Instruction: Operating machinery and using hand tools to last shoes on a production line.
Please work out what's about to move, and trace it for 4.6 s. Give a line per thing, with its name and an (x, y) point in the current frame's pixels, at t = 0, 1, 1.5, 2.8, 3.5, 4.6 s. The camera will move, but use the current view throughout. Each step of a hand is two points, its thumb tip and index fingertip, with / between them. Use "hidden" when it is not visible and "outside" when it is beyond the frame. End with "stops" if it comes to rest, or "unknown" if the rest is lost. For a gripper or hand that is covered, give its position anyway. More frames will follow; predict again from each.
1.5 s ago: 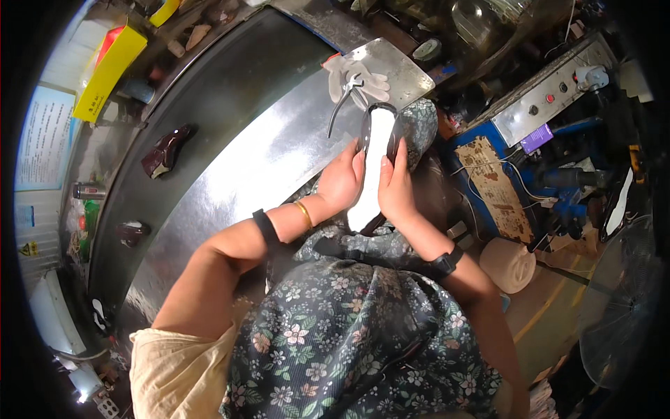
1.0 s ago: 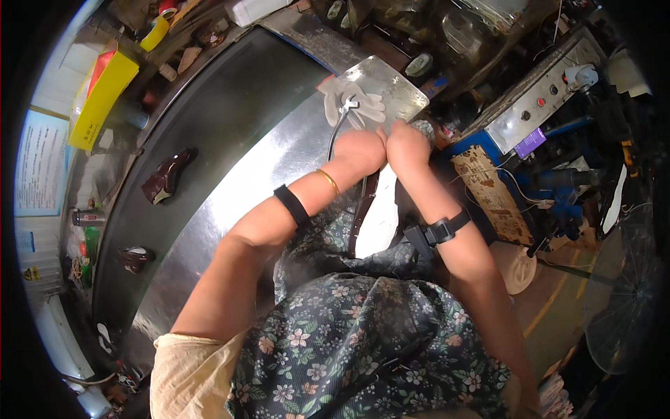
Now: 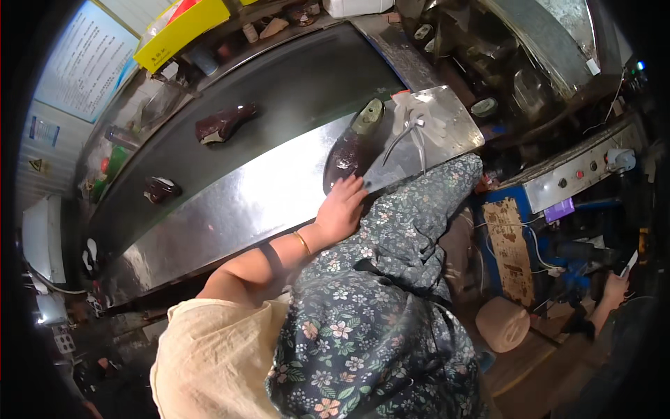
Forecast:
burgundy shoe on a green last: (354, 147) (362, 129) (345, 144) (421, 256) (425, 262) (429, 261)
burgundy shoe on a green last: (626, 268) (423, 236) (449, 61) stops
metal lasting pliers: (410, 136) (410, 136) (410, 136) (431, 178) (469, 282) (490, 263)
off-white work glove: (419, 117) (419, 117) (419, 117) (408, 129) (405, 136) (405, 136)
left hand: (363, 209)/(371, 189) (384, 172)/(372, 143) (346, 135)/(352, 129) (440, 260)/(442, 247) (440, 266)/(447, 252) (444, 267)/(441, 257)
right hand: (615, 270)/(630, 263) (458, 244)/(452, 226) (397, 137)/(414, 129) (425, 172)/(423, 181) (466, 302)/(461, 309) (481, 273)/(468, 276)

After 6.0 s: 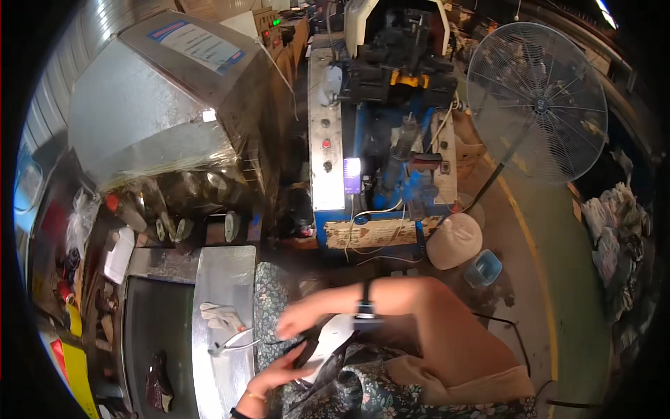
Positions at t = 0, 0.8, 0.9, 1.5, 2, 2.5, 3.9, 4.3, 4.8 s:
burgundy shoe on a green last: (327, 348) (283, 332) (281, 331) (316, 283) (428, 119) (421, 122) (416, 136) stops
burgundy shoe on a green last: (158, 382) (158, 382) (158, 382) (158, 382) (158, 382) (158, 382) (157, 367) (195, 376) (296, 365)
left hand: (313, 370)/(312, 349) (256, 344)/(246, 329) (275, 351)/(273, 334) (309, 324)/(316, 302) (293, 361)/(289, 350) (292, 360)/(288, 349) (169, 368)/(152, 385) (236, 356)/(217, 343) (274, 283)/(287, 286)
right hand: (285, 341)/(293, 336) (324, 306)/(292, 317) (326, 300)/(293, 312) (365, 257)/(348, 240) (431, 131)/(437, 108) (410, 144)/(418, 118) (432, 303)/(430, 300) (243, 283)/(225, 260) (285, 311)/(271, 299)

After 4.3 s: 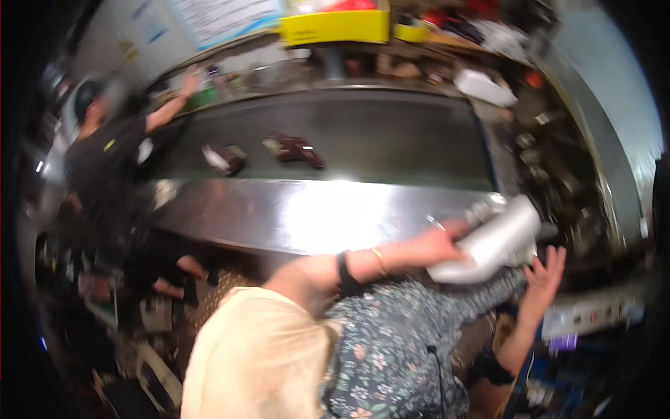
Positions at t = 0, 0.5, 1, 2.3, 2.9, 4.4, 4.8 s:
burgundy shoe on a green last: (490, 243) (471, 335) (471, 331) (478, 322) (469, 293) (455, 341) (455, 348)
metal lasting pliers: (448, 235) (448, 235) (448, 235) (448, 235) (448, 235) (442, 234) (496, 378)
left hand: (462, 258)/(463, 229) (518, 293)/(511, 304) (496, 319)/(510, 287) (483, 300)/(491, 283) (478, 276)/(475, 259) (456, 350)/(465, 341) (453, 358)/(458, 345)
right hand: (537, 276)/(556, 257) (506, 315)/(516, 299) (504, 307)/(509, 292) (478, 313)/(480, 312) (475, 287)/(480, 288) (446, 255)/(451, 249) (476, 389)/(472, 393)

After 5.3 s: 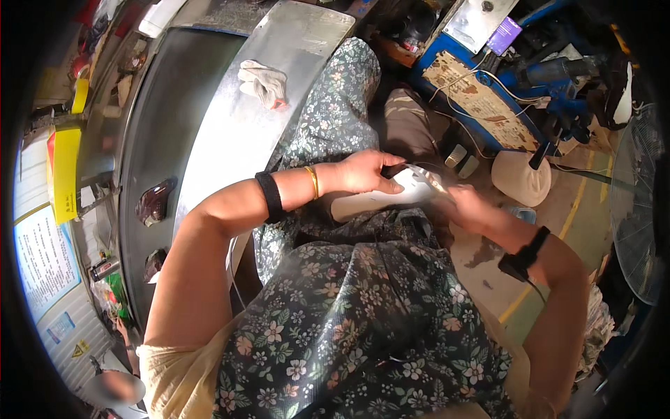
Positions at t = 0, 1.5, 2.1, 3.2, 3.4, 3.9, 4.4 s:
burgundy shoe on a green last: (622, 100) (622, 100) (622, 100) (344, 150) (346, 146) (394, 146) (402, 139)
burgundy shoe on a green last: (382, 194) (300, 167) (242, 140) (242, 140) (242, 140) (242, 140) (243, 128)
metal lasting pliers: (434, 183) (399, 111) hidden (280, 74) stops
left hand: (399, 192)/(404, 162) (311, 167)/(311, 144) (288, 186)/(294, 166) (334, 122)/(325, 80) (338, 125)/(328, 86) (394, 154)/(371, 88) (258, 156)/(226, 129)
right hand: (432, 205)/(444, 202) (405, 148)/(410, 142) (416, 80)/(411, 62) (361, 108)/(359, 86) (332, 88)/(322, 81) (392, 88)/(369, 84) (460, 147)/(436, 117)

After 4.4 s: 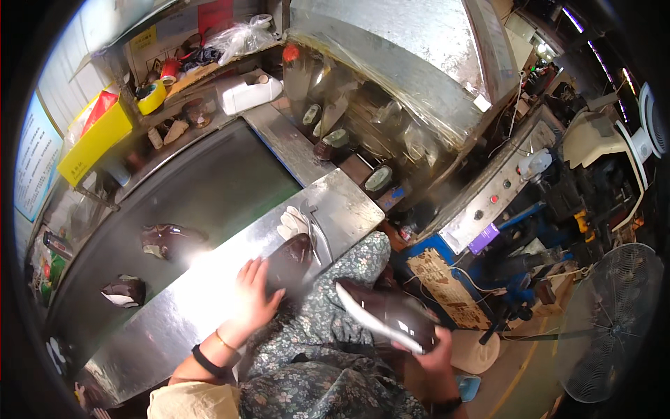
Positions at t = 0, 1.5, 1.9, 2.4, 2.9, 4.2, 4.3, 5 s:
burgundy shoe on a green last: (387, 316) (356, 157) stops
burgundy shoe on a green last: (283, 268) (584, 261) (573, 261) (575, 255) (582, 234) (567, 272) stops
burgundy shoe on a green last: (172, 241) (172, 241) (172, 241) (172, 241) (185, 224) (391, 376) (393, 372) (368, 343)
left hand: (282, 294)/(269, 261) (309, 332)/(314, 318) (324, 342)/(329, 328) (315, 335)/(319, 327) (193, 224)/(171, 238) (346, 261)/(360, 270) (349, 266)/(361, 267) (346, 297)/(347, 279)
right hand: (434, 330)/(421, 307) (562, 279)/(579, 262) (548, 273)/(564, 259) (552, 266)/(568, 253) (575, 245)/(587, 237) (346, 300)/(354, 280) (356, 294)/(359, 274) (366, 295)/(341, 300)

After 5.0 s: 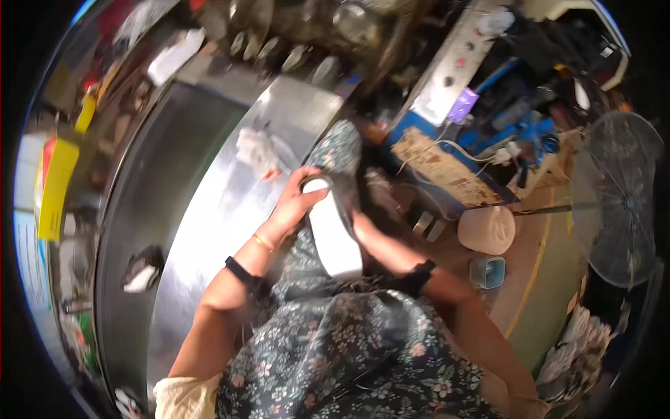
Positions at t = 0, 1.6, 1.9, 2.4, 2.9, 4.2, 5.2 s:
burgundy shoe on a green last: (333, 228) (329, 218) (317, 226) (335, 238) (327, 282) (375, 266) (382, 254)
metal lasting pliers: (278, 150) (278, 150) (278, 150) hidden hidden (361, 250) (349, 250)
left hand: (324, 196)/(320, 177) (309, 165)/(318, 162) (293, 183)/(285, 191) (316, 243)/(301, 208) (308, 269)/(311, 244) (320, 239)/(311, 243) (335, 242)/(339, 234)
right hand: (346, 189)/(326, 204) (322, 193)/(327, 177) (312, 200)/(334, 177) (325, 175)/(341, 157) (269, 173)/(275, 149) (381, 280)/(374, 276) (366, 266)/(370, 261)

